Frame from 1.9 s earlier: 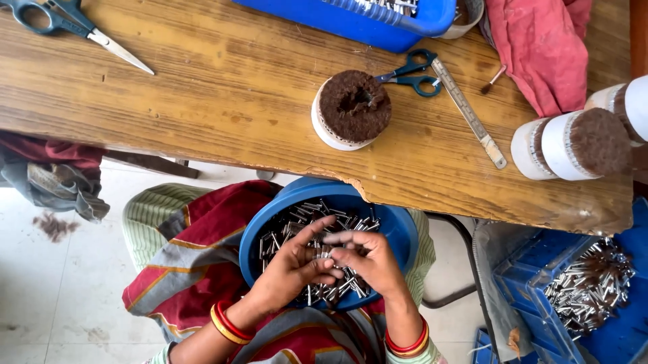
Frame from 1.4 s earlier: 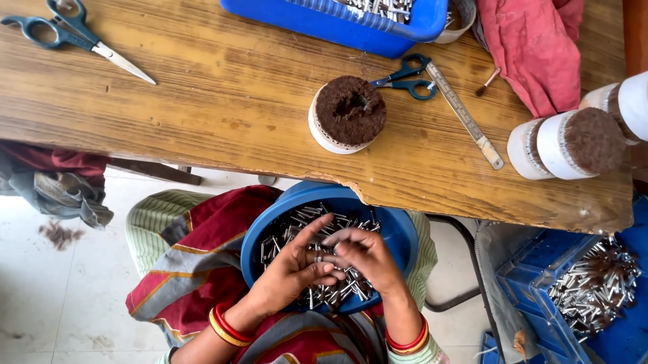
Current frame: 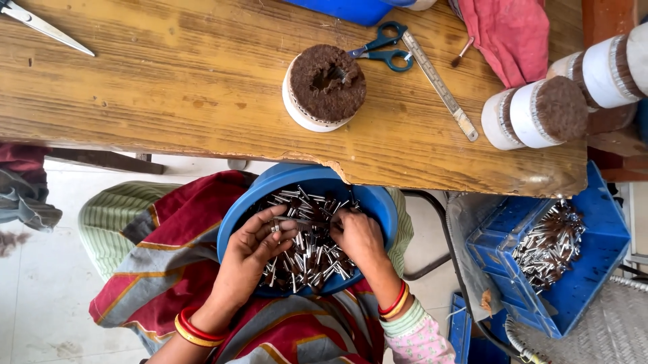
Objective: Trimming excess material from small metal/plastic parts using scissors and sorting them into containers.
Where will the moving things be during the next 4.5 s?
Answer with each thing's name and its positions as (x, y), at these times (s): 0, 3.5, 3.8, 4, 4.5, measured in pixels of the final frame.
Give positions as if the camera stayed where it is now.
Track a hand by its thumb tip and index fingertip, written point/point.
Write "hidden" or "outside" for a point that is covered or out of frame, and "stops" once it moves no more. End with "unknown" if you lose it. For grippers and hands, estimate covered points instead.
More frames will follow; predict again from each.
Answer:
right hand: (334, 228)/(336, 221) (265, 86)/(269, 79) (215, 106)/(213, 90) (280, 126)/(296, 116) (312, 131)/(332, 124)

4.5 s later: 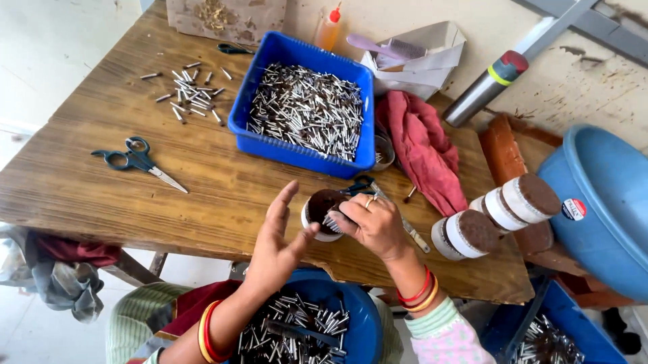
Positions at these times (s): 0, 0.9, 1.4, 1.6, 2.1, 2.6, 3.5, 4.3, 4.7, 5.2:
bunch of metal brush tips with brown bristles: hidden (304, 349) outside outside outside (292, 346) (290, 342) (290, 335) (285, 339) (282, 332)
left hand: (316, 231)/(298, 184) (323, 361)/(304, 302) outside/(297, 311) outside/(306, 336) outside/(309, 334) (308, 356)/(306, 313) (307, 349)/(307, 314) (306, 345)/(307, 313) (304, 345)/(302, 309) (298, 340)/(297, 308)
right hand: (330, 215)/(342, 212) (331, 353)/(315, 346) outside (311, 360)/(314, 348) outside/(285, 352) (316, 340)/(316, 338) (322, 327)/(321, 329) (313, 335)/(311, 333) (326, 315)/(322, 320) (312, 319)/(311, 322)

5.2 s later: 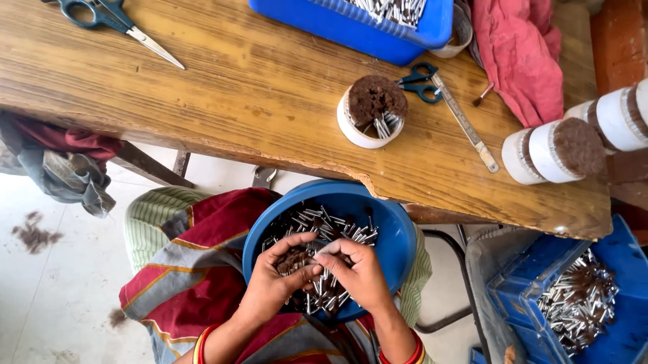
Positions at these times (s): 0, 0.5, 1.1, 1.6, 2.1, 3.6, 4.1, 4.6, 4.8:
left hand: (314, 269)/(313, 236) (311, 268)/(306, 225) (318, 271)/(317, 227) (320, 269)/(320, 229) (321, 271)/(318, 229) (318, 270)/(323, 231) (324, 272)/(327, 228) stops
right hand: (330, 251)/(328, 253) (343, 233)/(334, 228) (341, 252)/(336, 249) (327, 259)/(325, 255) (347, 236)/(344, 246) (346, 245)/(341, 249) (340, 249)/(334, 247) (353, 241)/(346, 241) (355, 239)/(350, 245)

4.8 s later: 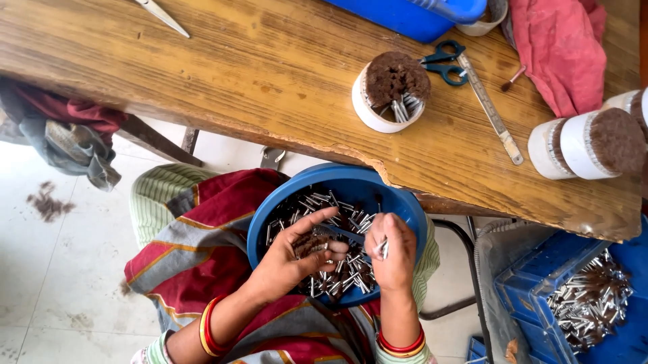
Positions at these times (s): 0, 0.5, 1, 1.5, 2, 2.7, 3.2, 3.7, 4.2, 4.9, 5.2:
small teal-handled scissors: (441, 64) (441, 64) (441, 64) (441, 64) (438, 78) (354, 266) (349, 263) hidden hidden hidden hidden
bunch of metal brush tips with brown bristles: (312, 245) (311, 243) (309, 244) (302, 240) (293, 240) (294, 249) (293, 251) (308, 246) (306, 245) (304, 242) (301, 240)
left hand: (328, 256)/(333, 211) (329, 253)/(330, 212) (326, 253)/(327, 212) (315, 246)/(322, 221) (305, 241)/(314, 222) (308, 258)/(318, 219) (311, 265)/(323, 222) (321, 257)/(326, 214) (323, 256)/(326, 210) (319, 249)/(321, 212) (319, 245)/(322, 218)
right hand: (365, 226)/(359, 233) (348, 224)/(344, 225) (361, 220)/(354, 230) (394, 124)/(395, 113) (454, 91)/(438, 62) (376, 292)/(363, 255) (368, 286)/(351, 254) (347, 234)/(342, 235) (347, 231)/(343, 235) (338, 228)/(335, 224) (335, 220)/(332, 220)

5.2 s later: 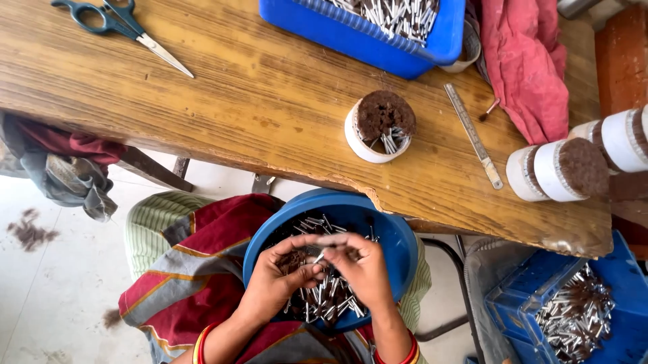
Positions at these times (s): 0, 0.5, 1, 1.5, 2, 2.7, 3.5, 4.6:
bunch of metal brush tips with brown bristles: (298, 262) (290, 272) (302, 273) (305, 273) (305, 272) (306, 274) (309, 272) (302, 270)
left hand: (315, 267)/(318, 240) (300, 255)/(303, 244) (318, 293)/(315, 237) (325, 286)/(318, 234) (321, 281)/(317, 232) (323, 282)/(323, 235) (322, 280)/(323, 242) (318, 277)/(323, 255)
right hand: (331, 242)/(328, 242) (296, 231)/(291, 201) (336, 315)/(307, 287) (338, 270)/(329, 266) (341, 260)/(334, 262) (333, 261)/(329, 263) (336, 264)/(326, 264) (339, 253)/(336, 258)

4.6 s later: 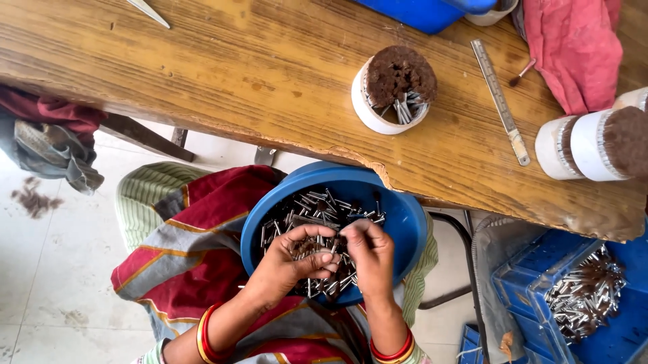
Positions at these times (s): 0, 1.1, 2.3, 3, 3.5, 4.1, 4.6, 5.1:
small teal-handled scissors: hidden (345, 225) (345, 225) (345, 225) (345, 225) (345, 225) (351, 248) (345, 268)
bunch of metal brush tips with brown bristles: (309, 248) (289, 243) (273, 238) (313, 250) (315, 250) (312, 244) (302, 244) (308, 256)
left hand: (326, 256)/(331, 234) (300, 244)/(310, 224) (285, 236)/(290, 211) (326, 258)/(328, 213) (328, 258)/(331, 213) (323, 249)/(336, 227) (316, 248)/(326, 230) (320, 269)/(339, 230)
right hand: (349, 231)/(345, 237) (351, 227)/(351, 224) (336, 252)/(336, 244) (349, 240)/(344, 235) (351, 235)/(347, 238) (366, 232)/(367, 228) (372, 264)/(370, 235) (380, 290)/(362, 255)

